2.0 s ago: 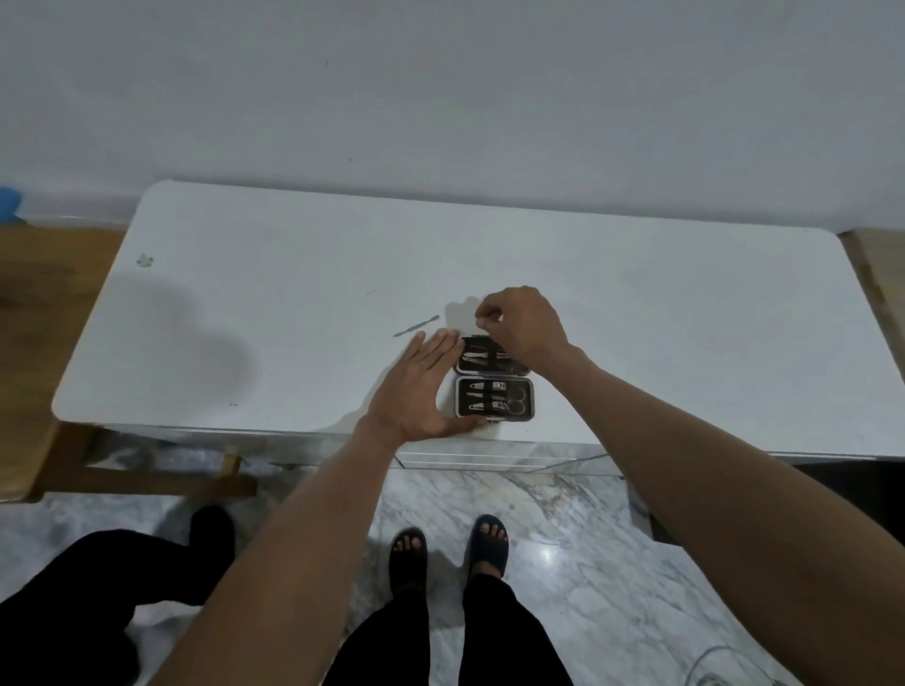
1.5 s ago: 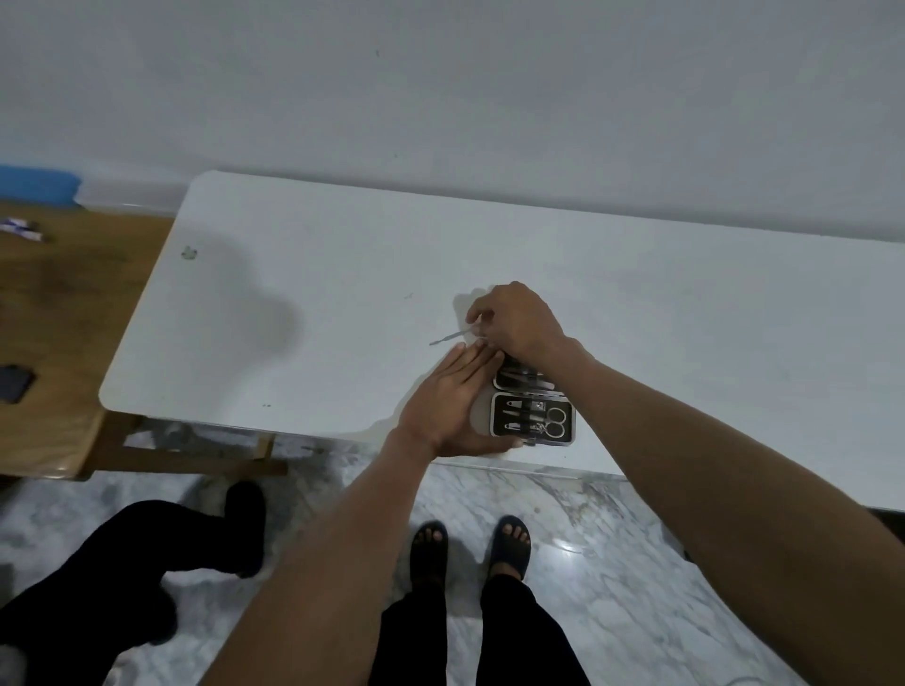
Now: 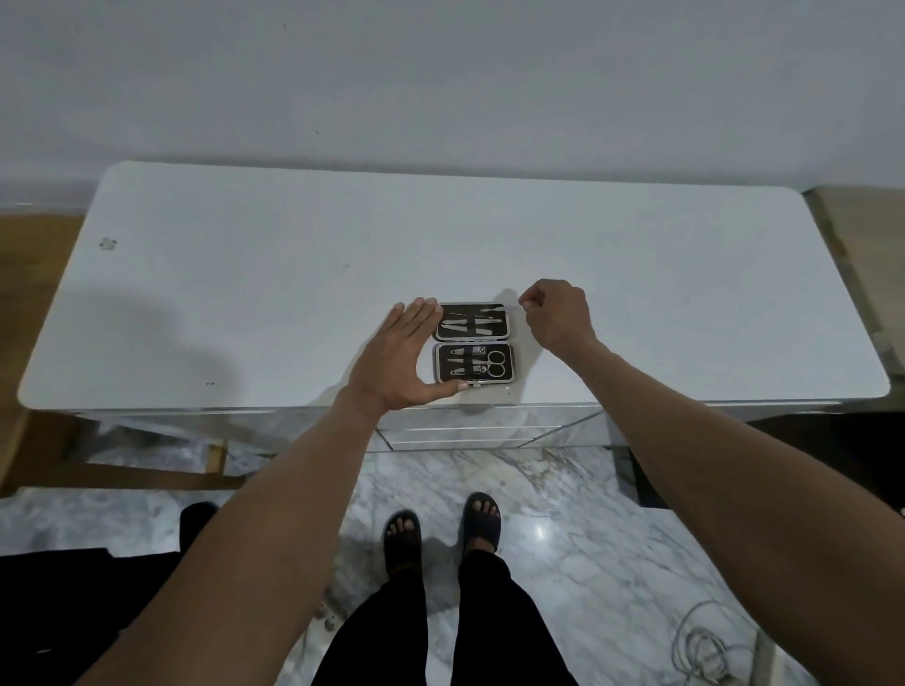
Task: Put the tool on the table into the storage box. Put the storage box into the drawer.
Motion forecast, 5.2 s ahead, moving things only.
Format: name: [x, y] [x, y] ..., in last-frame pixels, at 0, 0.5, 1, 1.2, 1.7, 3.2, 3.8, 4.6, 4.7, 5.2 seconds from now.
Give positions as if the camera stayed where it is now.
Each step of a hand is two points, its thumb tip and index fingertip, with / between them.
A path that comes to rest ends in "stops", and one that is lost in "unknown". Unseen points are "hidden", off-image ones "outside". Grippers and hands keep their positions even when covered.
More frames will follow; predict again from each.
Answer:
thin metal manicure tool: [506, 306] [498, 308] [486, 308] [480, 309] [468, 310] hidden hidden hidden hidden hidden
left hand: [466, 381]/[434, 307] [466, 381]/[435, 306] [466, 380]/[435, 305] [466, 379]/[434, 306] [464, 380]/[434, 306] [453, 347]/[428, 305] [451, 341]/[440, 310] [444, 394]/[431, 362] [437, 414]/[428, 381] [453, 469]/[420, 423]
right hand: [536, 302]/[525, 304] [530, 303]/[516, 306] [510, 300]/[498, 304] [500, 309]/[490, 309] [494, 302]/[485, 304] [523, 340]/[514, 329] [492, 340]/[501, 311] [499, 364]/[515, 328] [506, 382]/[522, 343] [549, 462]/[560, 422]

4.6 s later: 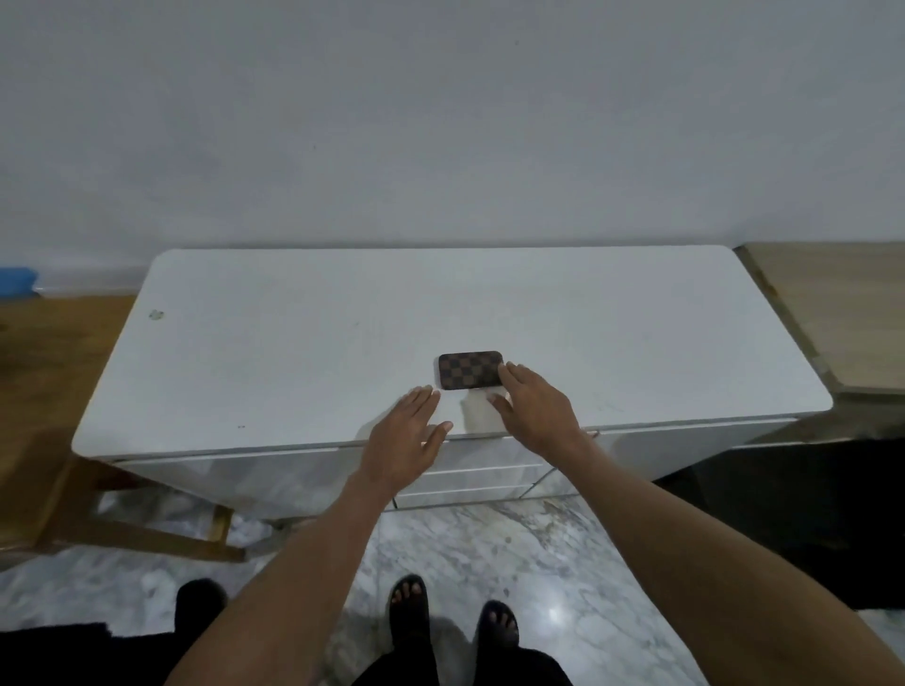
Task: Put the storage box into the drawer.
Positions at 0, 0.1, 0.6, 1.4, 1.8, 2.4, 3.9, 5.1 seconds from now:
brown checkered manicure case: [470, 371] [470, 371] [470, 371] [470, 371] [470, 371] [470, 371] [498, 449] [466, 488]
white drawer: [474, 454] [474, 454] [474, 454] [487, 462] [489, 493] [485, 500] stops
left hand: [446, 423]/[433, 399] [441, 440]/[431, 415] [457, 494]/[425, 456] [444, 520]/[418, 480] [447, 610]/[422, 558] [437, 458]/[404, 429] [442, 426]/[391, 368] [440, 424]/[389, 367]
right hand: [492, 393]/[503, 364] [499, 408]/[510, 375] [543, 481]/[550, 446] [546, 509]/[557, 457] [557, 585]/[572, 530] [533, 442]/[537, 404] [513, 476]/[512, 426] [481, 506]/[480, 458]

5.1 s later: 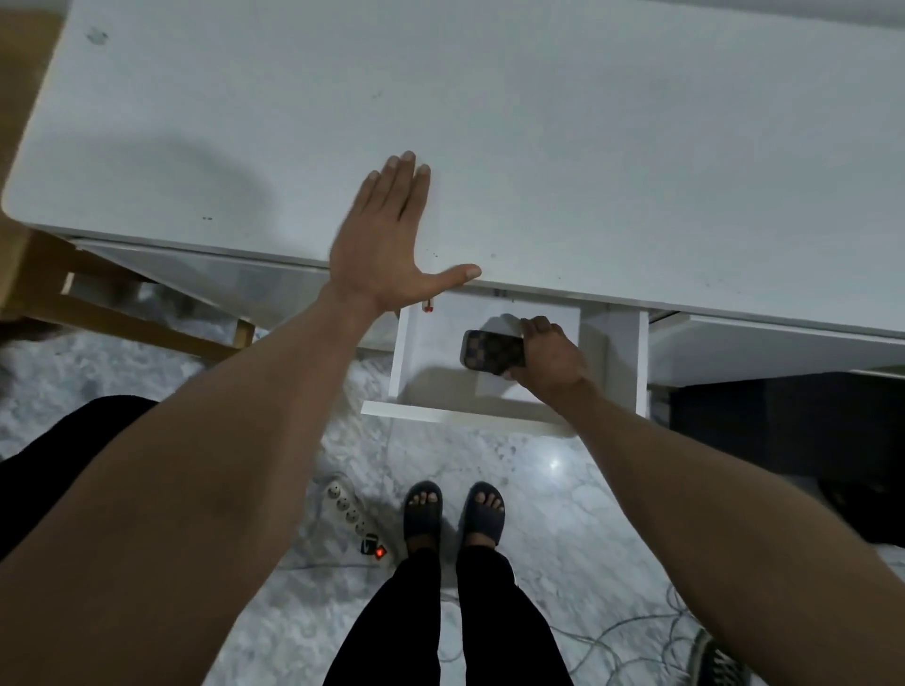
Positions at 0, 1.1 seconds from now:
brown checkered manicure case: [493, 352] [505, 391]
white drawer: [509, 371] [521, 387]
left hand: [473, 265]/[414, 169] [465, 471]/[436, 410]
right hand: [506, 376]/[518, 322] [571, 489]/[609, 430]

